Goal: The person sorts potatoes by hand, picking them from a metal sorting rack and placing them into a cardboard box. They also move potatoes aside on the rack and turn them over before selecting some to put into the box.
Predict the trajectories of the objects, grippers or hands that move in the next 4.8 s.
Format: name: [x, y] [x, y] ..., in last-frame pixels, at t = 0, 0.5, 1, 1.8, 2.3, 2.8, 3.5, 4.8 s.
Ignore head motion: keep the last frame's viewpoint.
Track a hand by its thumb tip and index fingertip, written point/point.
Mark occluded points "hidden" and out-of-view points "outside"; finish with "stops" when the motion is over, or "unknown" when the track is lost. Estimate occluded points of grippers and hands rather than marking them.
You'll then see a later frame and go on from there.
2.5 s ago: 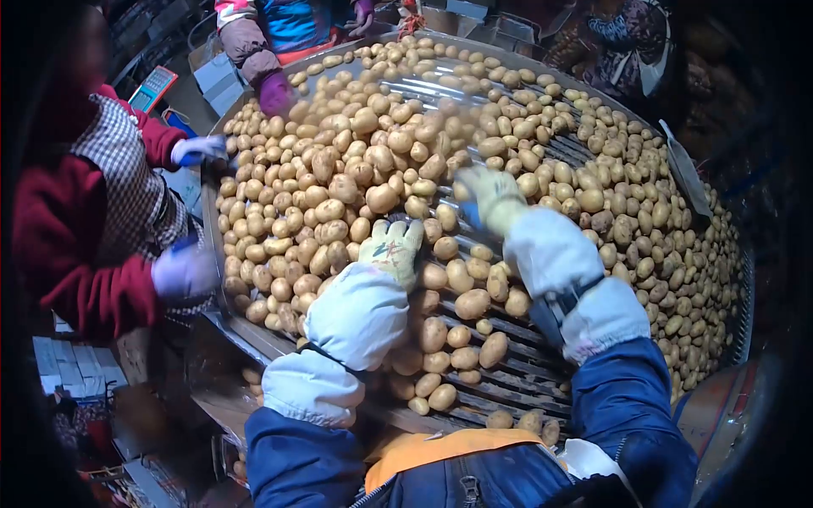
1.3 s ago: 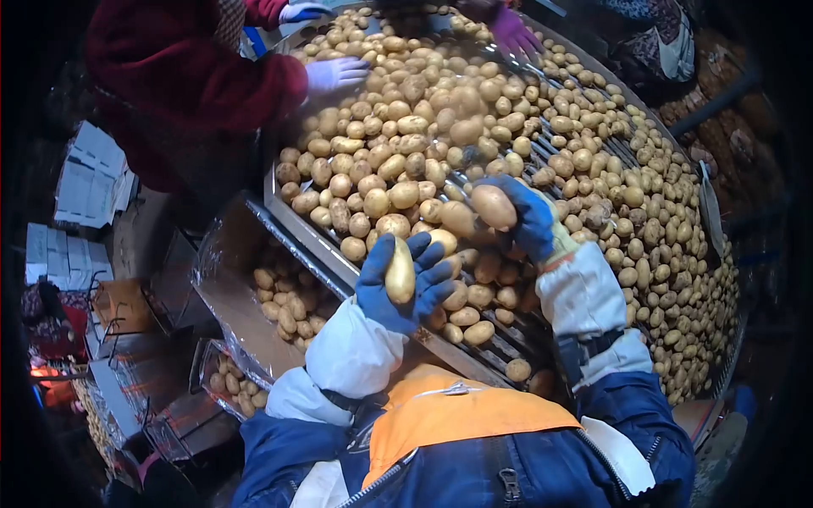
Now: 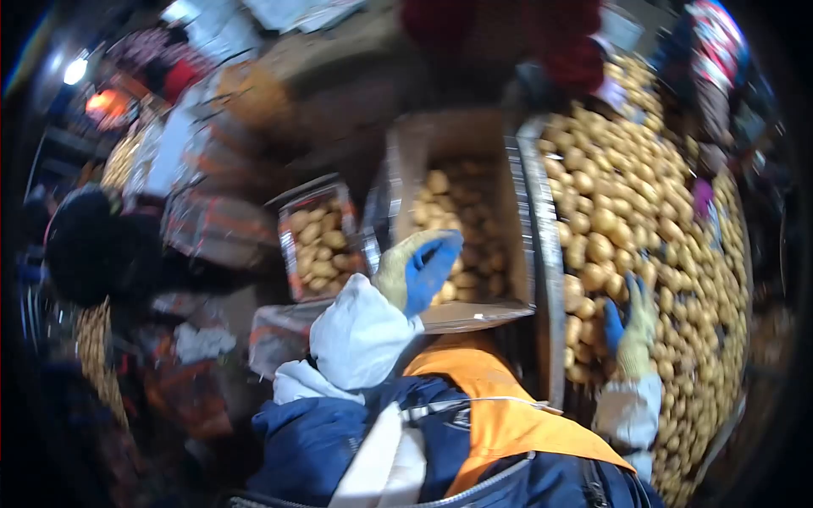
oval tan potato: hidden hidden [617, 253] [606, 290] [547, 283] [475, 273] hidden hidden
large round tan potato: hidden hidden hidden [693, 262] [577, 283] [484, 246] hidden hidden
left hand: [454, 253]/[454, 240] [599, 328]/[618, 307] [643, 302]/[642, 289] [622, 241]/[629, 277] [575, 238]/[611, 259] [482, 230]/[476, 214] [582, 249]/[610, 219] [596, 227]/[609, 202]
right hand: [612, 306]/[632, 274] [637, 336]/[639, 323] [643, 266]/[656, 244] [708, 251]/[679, 239] [582, 297]/[606, 257] [582, 303]/[595, 275] [613, 253]/[625, 220] [591, 275]/[614, 249]

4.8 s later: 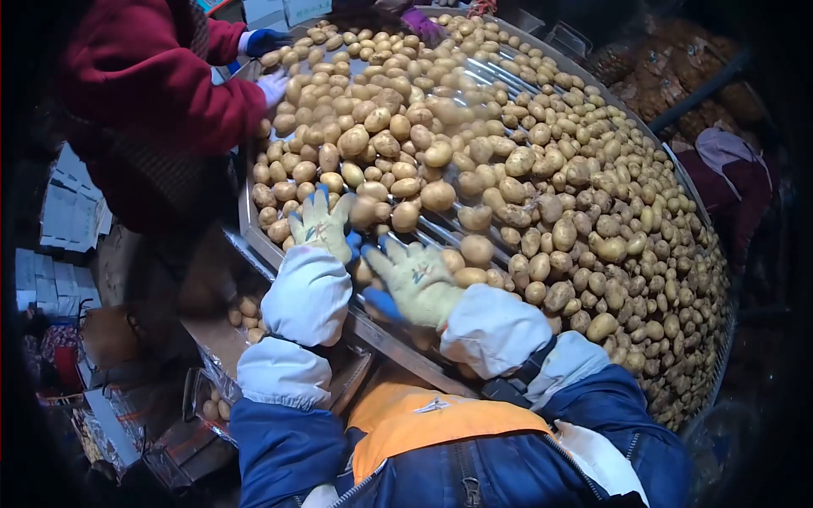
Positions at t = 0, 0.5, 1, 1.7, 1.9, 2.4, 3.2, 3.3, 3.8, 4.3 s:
oval golden potato: hidden [381, 277] [378, 341] [337, 379] [265, 421] hidden hidden hidden hidden hidden
large golden potato: hidden hidden [343, 238] [332, 343] [242, 392] hidden hidden hidden hidden hidden
round yellow potato: hidden hidden hidden hidden hidden hidden [353, 241] [354, 240] [326, 321] [269, 357]
oval brown potato: hidden hidden hidden hidden hidden hidden [393, 244] [399, 233] [405, 265] [413, 300]
left hand: [357, 235]/[350, 201] [381, 296]/[379, 282] [355, 304]/[384, 303] [297, 332]/[343, 318] [215, 406]/[236, 380] [266, 364]/[252, 346] [355, 312]/[360, 291] [359, 293]/[350, 266] [275, 304]/[316, 293] [220, 402]/[251, 394]
right hand: [378, 289]/[380, 243] [430, 207]/[424, 193] [371, 249]/[350, 227] [346, 357]/[325, 309] [357, 320]/[338, 278] [406, 314]/[384, 285] [404, 253]/[391, 216] [399, 254]/[395, 208] [382, 224]/[373, 215] [381, 270]/[371, 263]

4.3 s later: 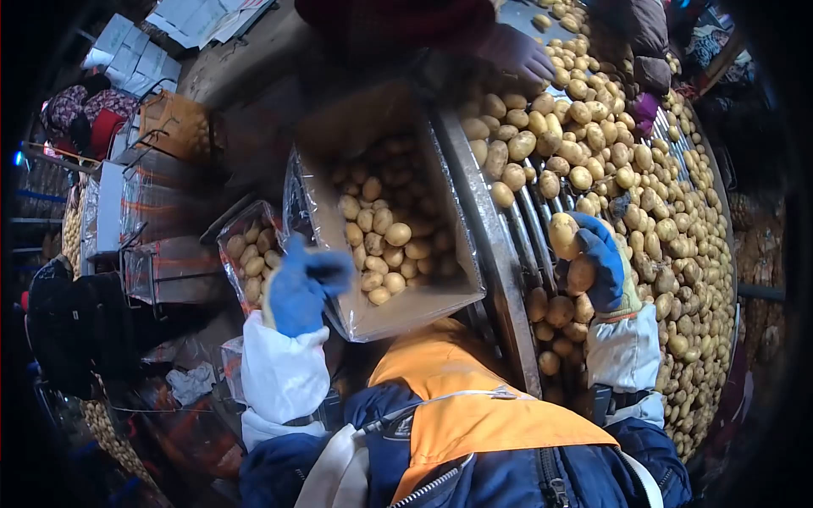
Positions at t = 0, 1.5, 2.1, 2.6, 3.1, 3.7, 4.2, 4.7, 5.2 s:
large round speckled potato: hidden [542, 206] [542, 206] [543, 219] [545, 232] [354, 186] hidden hidden hidden
left hand: [299, 246]/[338, 258] [464, 210]/[464, 191] [552, 212]/[559, 181] [575, 223]/[577, 210] [528, 174]/[568, 199] [301, 216]/[324, 201] [483, 301]/[480, 288] [415, 203]/[403, 194] [402, 175]/[389, 169]
right hand: [578, 231]/[563, 219] [575, 260]/[582, 232] [550, 256]/[558, 238] [630, 229]/[630, 215] [605, 242]/[608, 224] [536, 240]/[535, 200] [541, 311]/[551, 269] [560, 256]/[571, 222] [583, 264]/[592, 237]

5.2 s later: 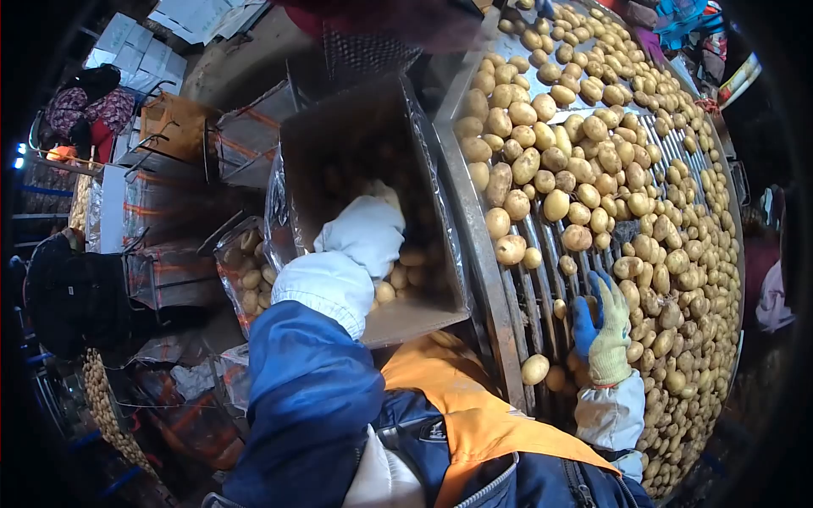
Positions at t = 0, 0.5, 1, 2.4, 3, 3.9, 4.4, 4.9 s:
speckled yellow potato: hidden hidden hidden [556, 150] [538, 212] hidden hidden hidden
small yellow oval potato: hidden hidden hidden hidden hidden [571, 185] [492, 293] [475, 315]
left hand: [397, 197]/[384, 189] [416, 206]/[402, 199] [463, 333]/[452, 330] [537, 200]/[553, 174] [521, 182]/[555, 199] [510, 229]/[526, 209] [503, 256]/[515, 259] [495, 277]/[509, 277]
right hand: [584, 304]/[596, 276] [583, 298]/[598, 271] [587, 302]/[598, 276] [649, 218]/[648, 196] [640, 215]/[615, 204] [562, 201]/[573, 167] [533, 194]/[535, 188] [558, 259]/[561, 219]

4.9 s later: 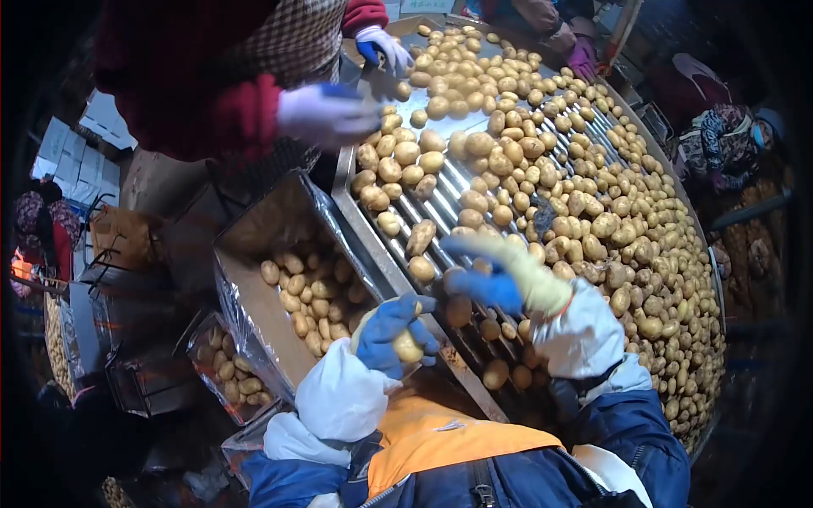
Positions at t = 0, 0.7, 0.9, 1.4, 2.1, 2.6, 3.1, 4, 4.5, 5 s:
small yellow oval potato: [406, 344] [417, 329] [415, 328] [416, 329] [418, 327] [416, 327] [415, 327] [417, 328] [386, 379] [354, 430]
handful of small potatoes: hidden hidden hidden hidden hidden hidden hidden hidden [448, 310] [368, 371]
left hand: [408, 308]/[428, 304] [429, 284]/[441, 288] [427, 284]/[440, 288] [429, 284]/[441, 288] [432, 288]/[444, 288] [428, 286]/[441, 284] [428, 285]/[441, 284] [429, 282]/[443, 284] [439, 331]/[428, 302] [338, 389]/[369, 376]
right hand: [456, 274]/[451, 240] [533, 220]/[524, 200] [545, 241]/[540, 228] [528, 224]/[525, 222] [512, 205]/[510, 199] [515, 210]/[509, 198] [483, 220]/[487, 209] [467, 188]/[467, 184] [452, 314]/[431, 290] [368, 365]/[347, 350]

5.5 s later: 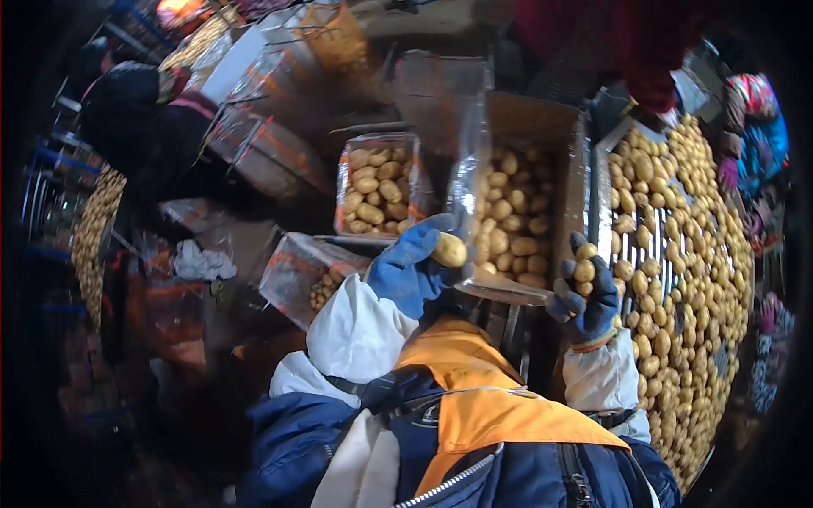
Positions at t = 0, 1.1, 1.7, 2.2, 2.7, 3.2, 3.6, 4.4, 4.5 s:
handful of small potatoes: [584, 268] [482, 92] hidden hidden hidden hidden hidden hidden hidden
left hand: [418, 226]/[442, 223] [283, 297]/[282, 292] [543, 271]/[554, 246] [608, 346]/[606, 336] [638, 213]/[643, 196] [631, 275]/[648, 255] [646, 264]/[657, 244] [416, 269]/[421, 253] [325, 287]/[322, 274]
right hand: [600, 262]/[576, 236] [496, 75]/[473, 85] [623, 300]/[642, 281] [623, 363]/[649, 336] [636, 315]/[658, 292] [616, 314]/[648, 290] [692, 286]/[687, 293] [617, 332]/[621, 316] [613, 332]/[618, 313]

